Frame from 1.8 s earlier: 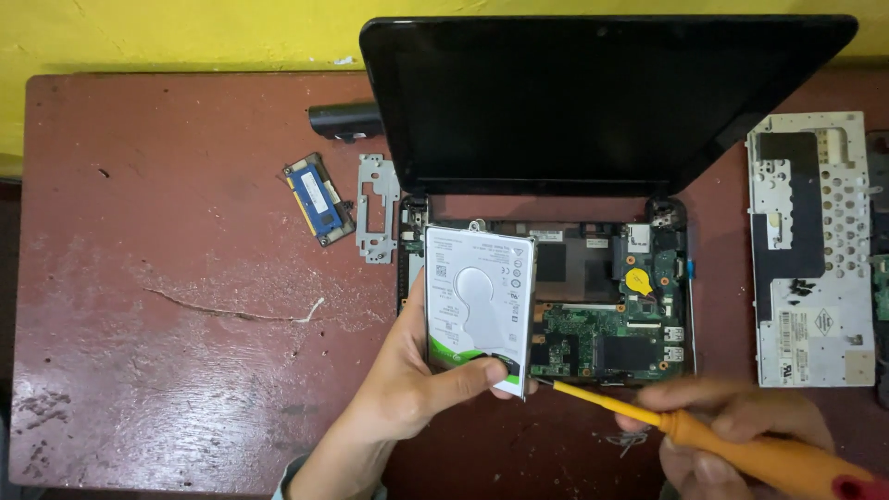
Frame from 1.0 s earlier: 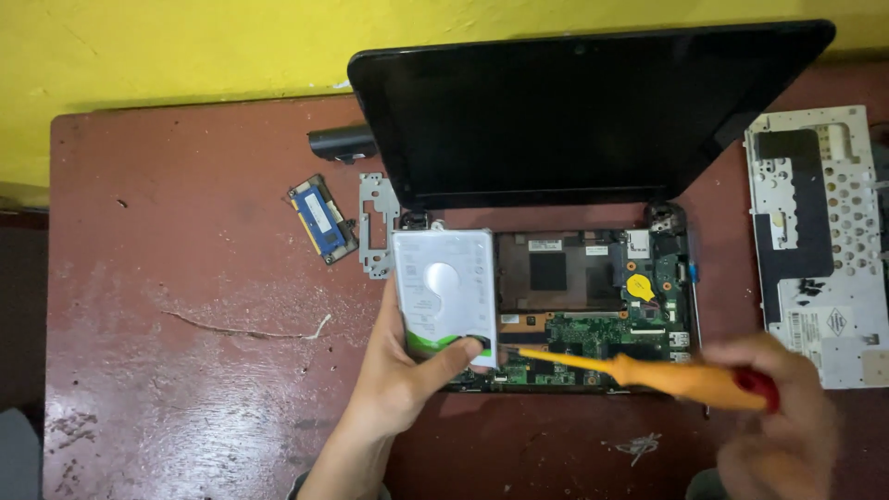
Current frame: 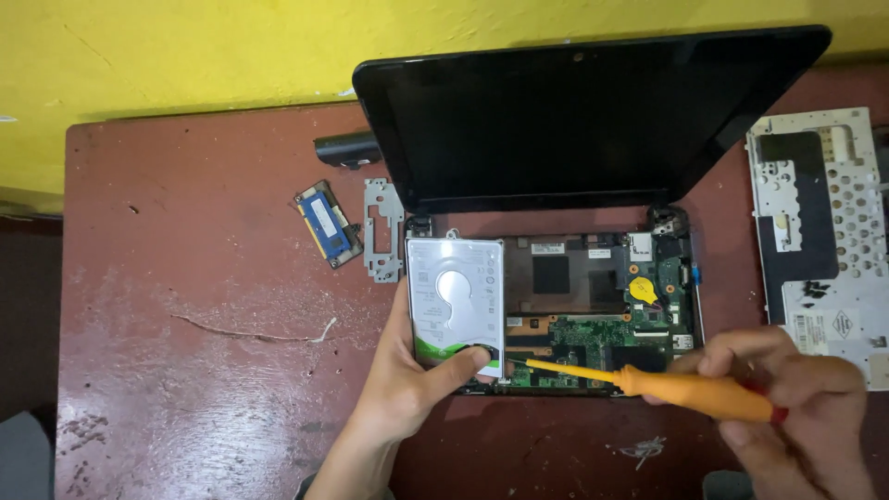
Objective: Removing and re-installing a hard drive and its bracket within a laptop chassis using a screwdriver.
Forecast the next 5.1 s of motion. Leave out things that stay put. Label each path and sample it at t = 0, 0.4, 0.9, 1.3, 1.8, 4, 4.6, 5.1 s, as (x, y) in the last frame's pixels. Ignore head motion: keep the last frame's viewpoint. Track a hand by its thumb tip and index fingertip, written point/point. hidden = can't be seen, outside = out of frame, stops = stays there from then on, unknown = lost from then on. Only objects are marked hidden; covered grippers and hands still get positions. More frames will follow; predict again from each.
silver hard drive in metal bracket: (457, 304) (455, 302) (450, 300) (454, 304) (450, 306) (479, 303) stops
orange screwdriver with red cap: (647, 383) (643, 380) (639, 384) (638, 385) (634, 384) hidden (640, 442) (669, 499)
left hand: (482, 353)/(447, 270) (483, 354)/(448, 273) (478, 351)/(441, 270) (481, 353)/(448, 277) (480, 359)/(443, 272) (289, 368)/(290, 366) (452, 383)/(465, 380) (507, 413)/(520, 409)
right hand: (732, 410)/(761, 388) (716, 418)/(736, 371) (724, 427)/(754, 387) (702, 423)/(698, 368) (691, 436)/(679, 372) (775, 272)/(794, 246) (679, 452)/(646, 428) outside/(685, 478)

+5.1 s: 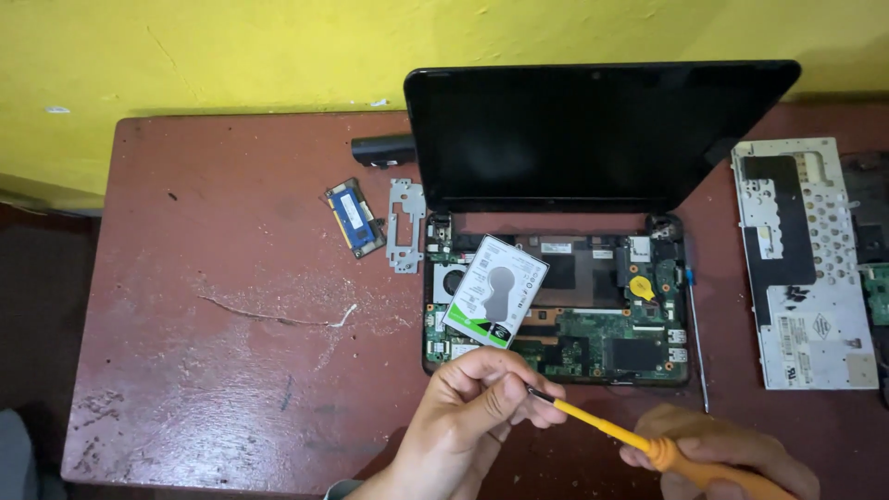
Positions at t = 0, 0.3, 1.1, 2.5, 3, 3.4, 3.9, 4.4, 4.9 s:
silver hard drive in metal bracket: (496, 293) (496, 293) (496, 293) (509, 312) (500, 304) stops
orange screwdriver with red cap: (670, 456) (657, 474) (673, 437) (688, 412) (679, 376) (679, 377) (674, 365) (673, 367) (666, 384)
left hand: (523, 380)/(535, 377) (530, 379)/(540, 375) (485, 339)/(435, 305) (496, 323)/(529, 330) (487, 309)/(516, 316) stops
right hand: (712, 473)/(683, 438) outside/(665, 466) (693, 459)/(675, 441) (807, 420)/(728, 391) (779, 358)/(725, 365) (764, 411)/(750, 343) (754, 364)/(714, 356) (787, 398)/(788, 341) (760, 409)/(727, 367)

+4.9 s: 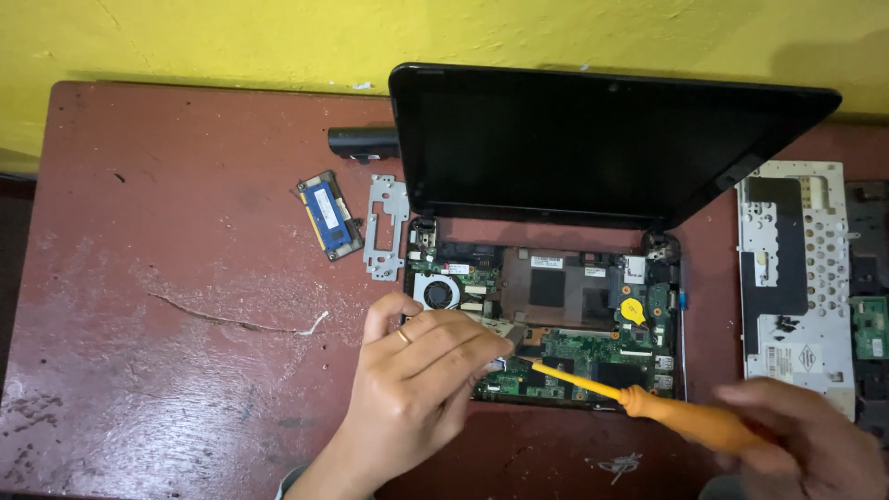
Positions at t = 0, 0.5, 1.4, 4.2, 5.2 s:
silver hard drive in metal bracket: (493, 332) (493, 333) (494, 334) (515, 490) (565, 377)
orange screwdriver with red cap: (654, 408) (660, 408) (659, 411) (740, 344) (740, 344)
left hand: (479, 341)/(506, 349) (478, 348)/(507, 351) (480, 346)/(507, 355) outside/(478, 487) (454, 407)/(538, 360)
right hand: (749, 444)/(718, 396) (740, 414)/(690, 421) (738, 442)/(748, 402) outside (604, 353)/(592, 351)

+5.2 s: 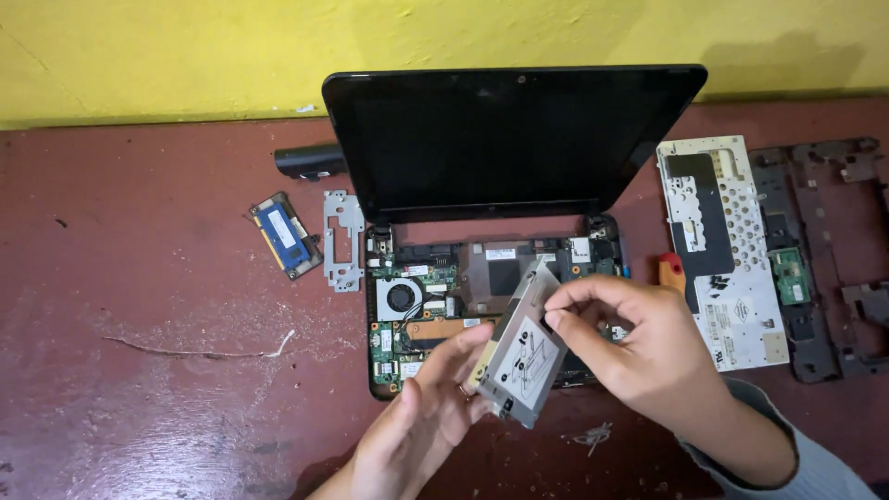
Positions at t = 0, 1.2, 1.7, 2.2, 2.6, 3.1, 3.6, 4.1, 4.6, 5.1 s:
silver hard drive in metal bracket: (520, 343) (508, 278) (509, 276) (510, 275) (507, 279) (511, 278) (513, 271) (513, 275) (507, 282) (515, 277)
left hand: (416, 380)/(494, 331) (496, 309)/(446, 248) (488, 320)/(453, 264) (487, 308)/(457, 261) (480, 310)/(459, 264) (489, 313)/(470, 267) (486, 298)/(472, 261) (504, 320)/(474, 260) (495, 326)/(450, 251) (498, 322)/(461, 259)
right hand: (553, 317)/(543, 318) (530, 280)/(518, 263) (537, 276)/(523, 264) (533, 289)/(519, 276) (531, 293)/(518, 278) (533, 290)/(520, 280) (541, 279)/(530, 263) (565, 287)/(559, 282) (533, 279)/(534, 286) (546, 277)/(550, 274)

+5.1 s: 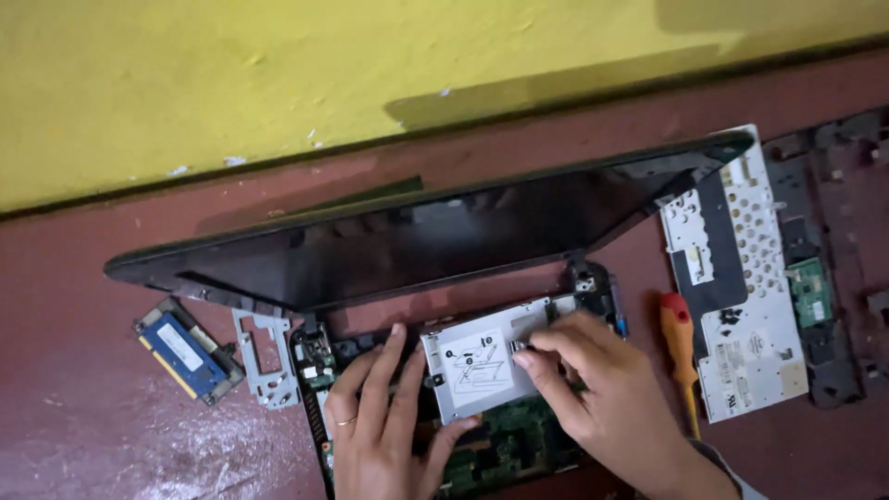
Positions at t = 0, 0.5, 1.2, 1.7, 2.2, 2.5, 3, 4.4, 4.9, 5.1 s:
left hand: (474, 413)/(419, 348) (468, 416)/(417, 363) (463, 412)/(417, 360) (452, 410)/(428, 365) (446, 409)/(403, 358) (446, 416)/(404, 357) (455, 421)/(401, 355) (453, 418)/(411, 360) stops
right hand: (526, 359)/(531, 347) (503, 369)/(519, 361) (507, 367)/(515, 357) (522, 369)/(517, 355) (505, 399)/(516, 350) (501, 376)/(513, 340) (500, 366)/(517, 353) (513, 365)/(524, 369) (507, 364)/(518, 372) (510, 362)/(522, 360)

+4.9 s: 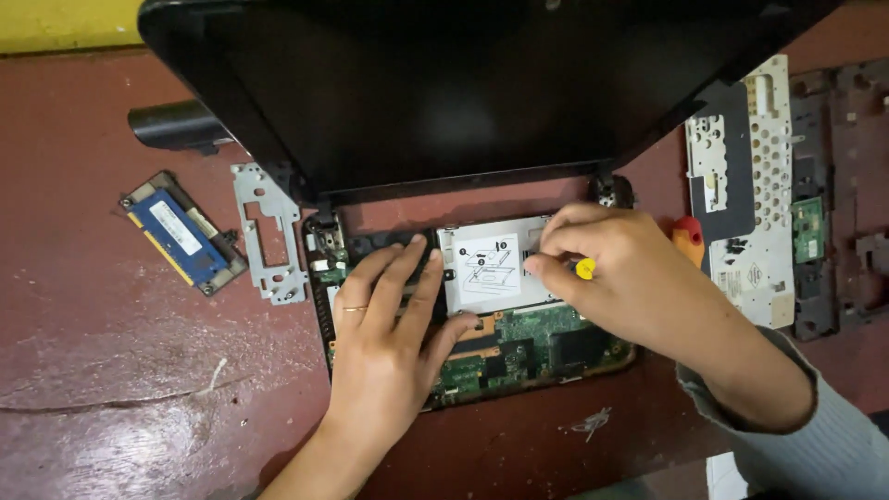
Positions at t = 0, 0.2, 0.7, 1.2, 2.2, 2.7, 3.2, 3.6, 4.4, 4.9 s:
left hand: (476, 314)/(439, 257) (475, 313)/(436, 251) (483, 317)/(436, 241) (484, 316)/(446, 237) (480, 314)/(442, 244) (486, 305)/(439, 230) (477, 310)/(437, 230) (473, 309)/(439, 230) (483, 319)/(451, 231) (489, 316)/(458, 226)
right hand: (532, 265)/(540, 277) (532, 269)/(542, 270) (526, 265)/(538, 285) (531, 259)/(539, 291) (518, 273)/(528, 292) (527, 263)/(531, 284) (535, 259)/(544, 292) (549, 311)/(562, 324) (577, 271)/(579, 257) (528, 263)/(533, 265)

